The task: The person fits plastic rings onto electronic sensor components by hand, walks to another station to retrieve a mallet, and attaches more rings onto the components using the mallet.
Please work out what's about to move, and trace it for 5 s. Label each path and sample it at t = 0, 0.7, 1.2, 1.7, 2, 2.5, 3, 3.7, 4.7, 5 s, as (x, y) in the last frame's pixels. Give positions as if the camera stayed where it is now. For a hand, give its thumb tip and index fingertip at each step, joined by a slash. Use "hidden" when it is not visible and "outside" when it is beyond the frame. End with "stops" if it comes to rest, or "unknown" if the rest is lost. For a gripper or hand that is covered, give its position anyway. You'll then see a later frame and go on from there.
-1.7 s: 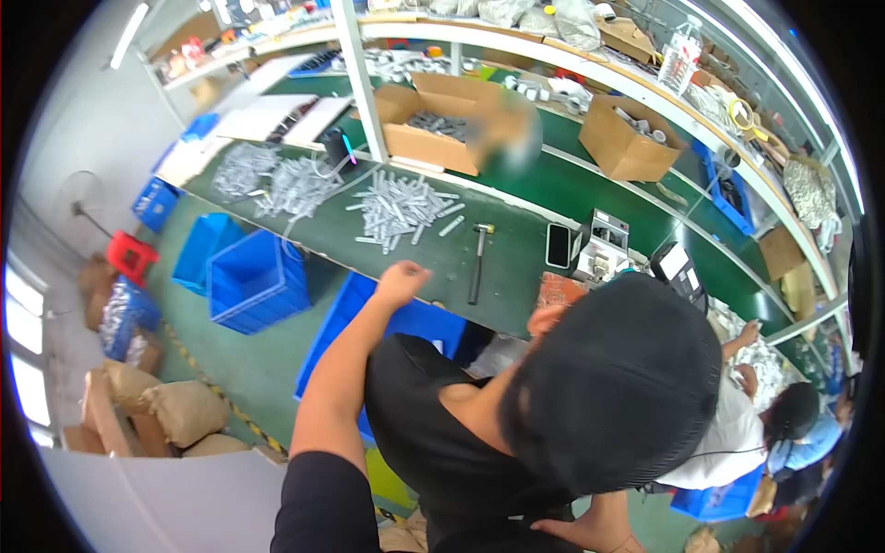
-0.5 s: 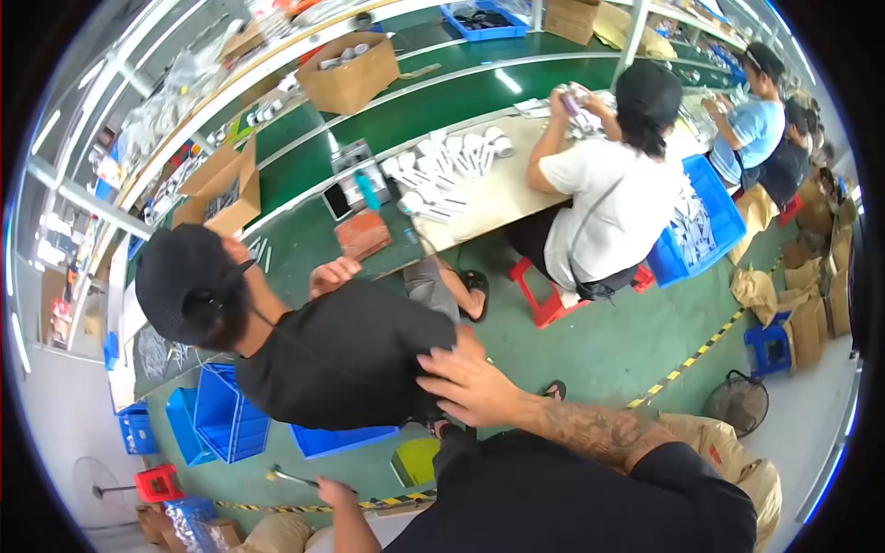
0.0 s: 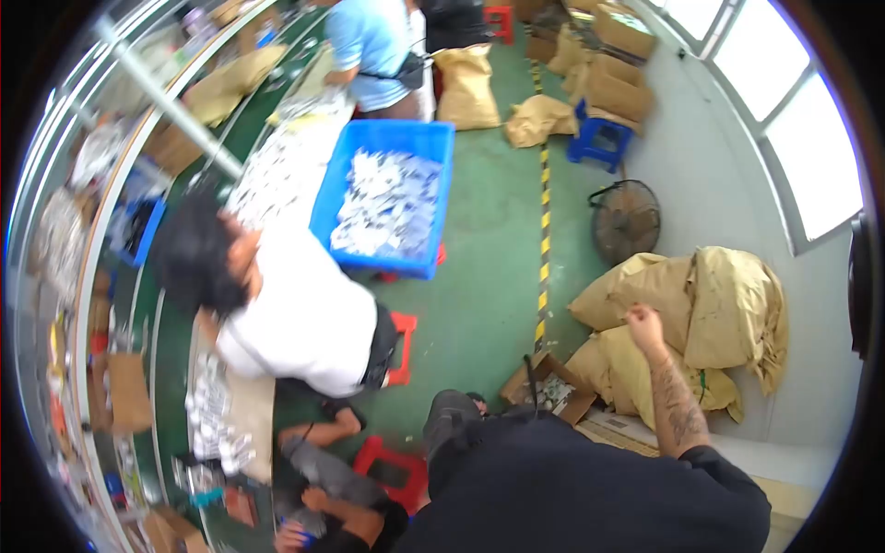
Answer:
mallet with yellow and black head: (433, 506) (491, 145) (480, 113) (496, 55) (502, 33) outside outside outside outside outside
left hand: (422, 488)/(414, 487) (485, 168)/(475, 177) (485, 129)/(476, 135) (493, 81)/(484, 85) (501, 43)/(494, 46) (517, 3)/(513, 4) outside outside outside outside
right hand: (627, 315)/(630, 314) (603, 314)/(600, 316) (625, 167)/(626, 174) (582, 91)/(583, 98) (575, 99)/(577, 107) (546, 16)/(545, 19) outside outside outside outside

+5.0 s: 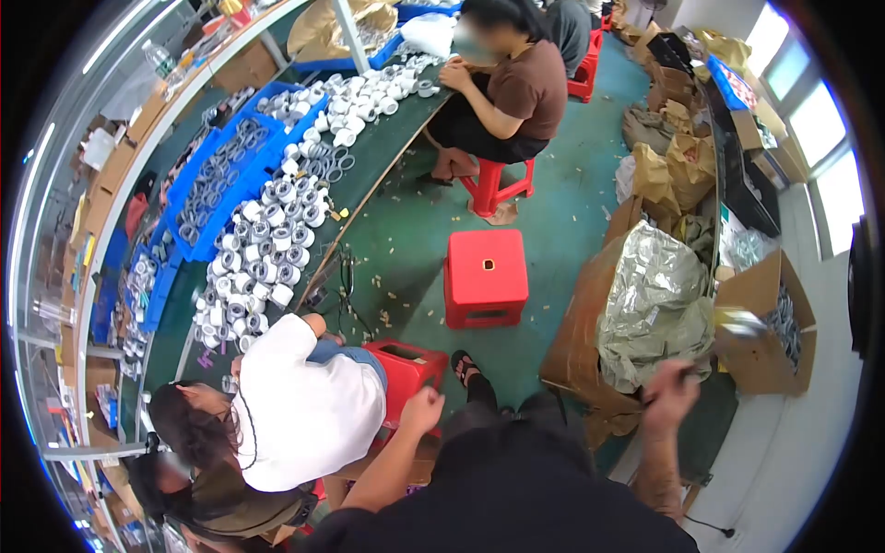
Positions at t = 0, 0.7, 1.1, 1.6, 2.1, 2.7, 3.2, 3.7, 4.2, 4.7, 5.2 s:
mallet with yellow and black head: (698, 359) hidden hidden (377, 59) (322, 134) (365, 148) (351, 157) (352, 160) (381, 158) (352, 172) (356, 179)
red plastic stool: (485, 276) (485, 276) (485, 276) (485, 276) (436, 252) (413, 219) stops
white round sensor housing: hidden hidden hidden hidden (332, 134) (352, 148) (356, 177) (356, 176) stops
gray plastic ring: hidden hidden (346, 163) (346, 163) (346, 163) (346, 163) (346, 163) (348, 152) (368, 161) (355, 173) (355, 170)
left hand: (443, 397)/(436, 400) (443, 366)/(438, 373) (470, 350)/(473, 356) (420, 280)/(420, 287) (406, 261)/(409, 273) (348, 170)/(340, 165) (367, 178)/(346, 169) (340, 180)/(333, 177) (362, 163)/(372, 166) (361, 178)/(346, 176) (350, 168)/(346, 173)
right hand: (671, 363)/(663, 374) (647, 41)/(665, 59) outside (367, 79)/(362, 85) (337, 141)/(332, 128) (365, 150)/(344, 140) (362, 149)/(354, 145) (366, 152)/(358, 150) (372, 162)/(354, 146) (365, 166)/(351, 155) (362, 172)/(348, 158)

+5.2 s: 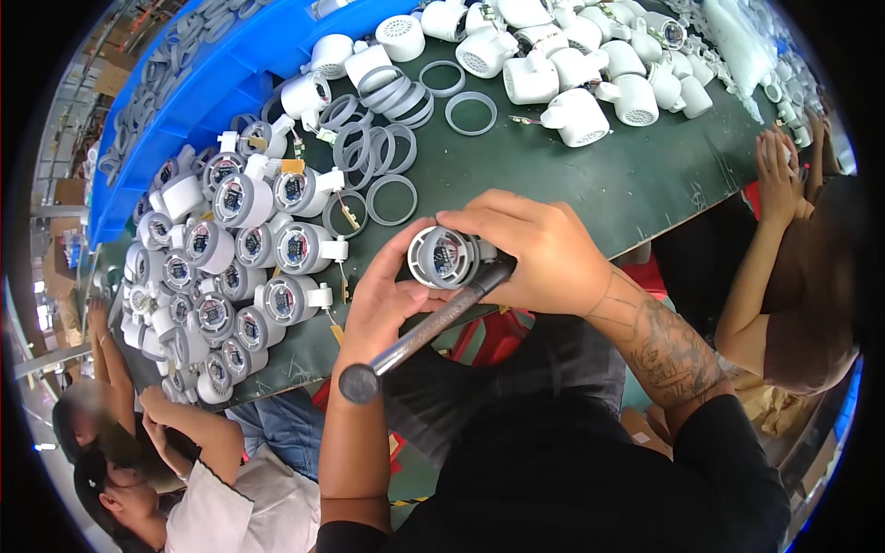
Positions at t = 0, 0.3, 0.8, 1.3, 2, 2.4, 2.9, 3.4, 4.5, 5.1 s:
mallet with yellow and black head: (429, 328) (426, 344) (436, 345) (404, 323) (410, 308) (383, 295) (525, 210) (542, 230) (583, 111) (553, 240)
white round sensor housing: (442, 257) (440, 259) (441, 257) (434, 255) (432, 249) (432, 248) (437, 240) (438, 240) (159, 309) hidden
gray plastic ring: (448, 257) (440, 258) (445, 256) (434, 253) (433, 246) (433, 245) (439, 236) (440, 236) (159, 307) hidden
white round sensor housing: (578, 118) (578, 118) (578, 118) (578, 118) (578, 118) (578, 118) (578, 118) (578, 118) (589, 120) (586, 187)
left hand: (429, 285)/(423, 224) (445, 287)/(424, 221) (448, 293)/(423, 222) (442, 274)/(426, 220) (439, 264)/(424, 219) (441, 261)/(429, 219) (440, 255)/(426, 213) (443, 255)/(430, 214) (167, 300)/(143, 299) (318, 257)/(310, 224)
right hand: (463, 290)/(446, 221) (460, 286)/(437, 215) (463, 289)/(449, 215) (457, 273)/(440, 225) (450, 274)/(444, 225) (449, 279)/(446, 233) (565, 288)/(563, 269) (577, 310)/(582, 295) (603, 166)/(625, 122) (591, 218)/(615, 177)

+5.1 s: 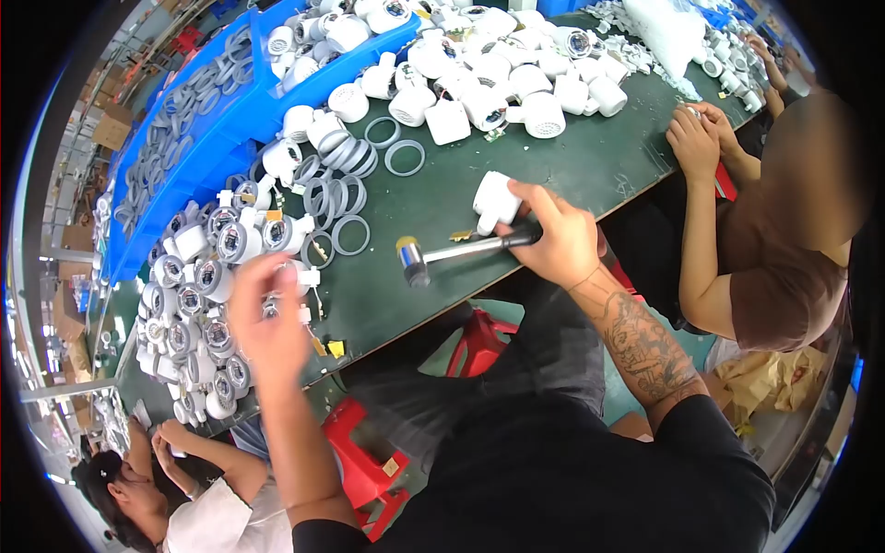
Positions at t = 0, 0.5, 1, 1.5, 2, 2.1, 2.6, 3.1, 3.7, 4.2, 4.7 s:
mallet with yellow and black head: (473, 247) (464, 218) (365, 180) (427, 396) (360, 255) (361, 268) (358, 275) (370, 260) (380, 274) (434, 223) (441, 226)
white round sensor housing: (496, 199) (436, 247) (406, 263) (406, 263) (406, 261) (406, 260) (402, 263) (402, 264) (401, 262) (402, 253) (402, 253)
gray plastic ring: (404, 158) (404, 158) (396, 181) (444, 334) (406, 264) (406, 260) (403, 263) (404, 263) (403, 261) (404, 251) (405, 250)
left hand: (289, 274)/(281, 251) (442, 278)/(426, 221) (350, 276)/(343, 255) (439, 316)/(456, 315) (393, 281)/(376, 232) (404, 275)/(393, 239) (412, 274)/(393, 240) (409, 268)/(368, 228) (416, 270)/(400, 238) (415, 260)/(398, 234) (417, 261)/(400, 235)
right hand: (506, 224)/(516, 185) (504, 240)/(480, 199) (415, 202)/(410, 189) (454, 348)/(431, 288) (427, 279)/(401, 230) (425, 281)/(397, 231) (422, 279)/(394, 235) (423, 283)/(393, 240) (423, 285)/(398, 245) (478, 267)/(467, 226) (491, 260)/(479, 224)

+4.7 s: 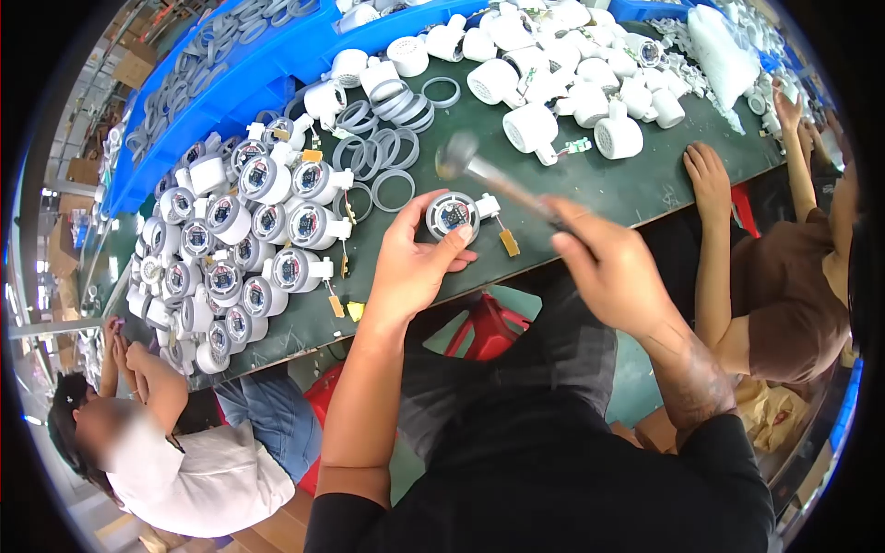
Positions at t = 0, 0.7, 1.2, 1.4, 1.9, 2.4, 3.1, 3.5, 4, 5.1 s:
mallet with yellow and black head: (512, 194) (481, 209) (540, 227) (565, 194) (513, 155) (608, 203) (498, 90) (468, 249) (541, 191) (603, 145)
white round sensor housing: (452, 217) (453, 215) (453, 211) (463, 211) (450, 211) (147, 255) hidden hidden hidden hidden
gray plastic ring: (452, 216) (452, 213) (449, 209) (461, 209) (447, 212) (145, 254) hidden hidden hidden hidden
white round sensor housing: (530, 127) (530, 127) (530, 127) (530, 127) (530, 127) (530, 127) (515, 124) (466, 198) (444, 193) (444, 193)
gray plastic ring: (393, 191) (393, 191) (393, 191) (393, 191) (393, 191) (393, 191) (393, 191) (401, 178) (481, 208) (516, 257)
left hand: (470, 228)/(449, 199) (467, 225)/(415, 180) (469, 235)/(449, 193) (485, 230)/(464, 187) (467, 207)/(457, 197) (153, 238)/(138, 241) (334, 184)/(326, 168) (412, 208)/(410, 198) (471, 240)/(481, 227) (494, 232)/(489, 218)
right hand: (559, 239)/(551, 200) (531, 243)/(522, 217) (579, 268)/(574, 238) (590, 249)/(586, 221) (527, 223)/(523, 192) (601, 252)/(603, 233) (513, 144)/(539, 118) (523, 237)/(496, 203) (502, 266)/(496, 172) (541, 313)/(503, 188)

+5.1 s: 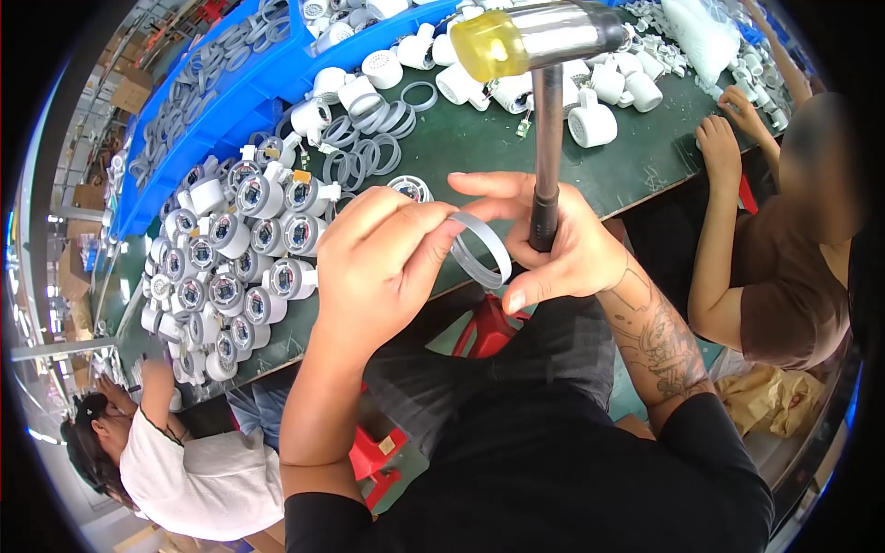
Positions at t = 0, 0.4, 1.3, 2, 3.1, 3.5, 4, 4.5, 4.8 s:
mallet with yellow and black head: (548, 131) (541, 119) (403, 216) (375, 248) (473, 204) (488, 203) (622, 145) (586, 118) (508, 154)
white round sensor housing: (408, 196) (408, 196) (435, 234) (427, 236) (427, 233) (425, 233) (148, 265) (161, 251) (172, 231)
gray plastic ring: (478, 250) (486, 207) (432, 237) (427, 236) (429, 232) (429, 231) (149, 263) (162, 251) (172, 230)
white round sensor housing: hidden hidden hidden (585, 160) (585, 160) (585, 160) (585, 160) (591, 156) (543, 178)
left hand: (451, 227)/(442, 215) (398, 217)/(386, 180) (425, 258)/(418, 210) (436, 242)/(421, 211) (438, 240)/(425, 216) (446, 250)/(420, 205) (158, 248)/(137, 265) (166, 246)/(147, 260) (175, 215)/(148, 220)
right hand: (500, 301)/(456, 186) (496, 258)/(472, 168) (460, 255)/(438, 204) (445, 256)/(413, 215) (538, 256)/(507, 198) (536, 250)/(510, 197) (619, 187)/(626, 164) (577, 177)/(600, 135) (545, 206)/(543, 154)

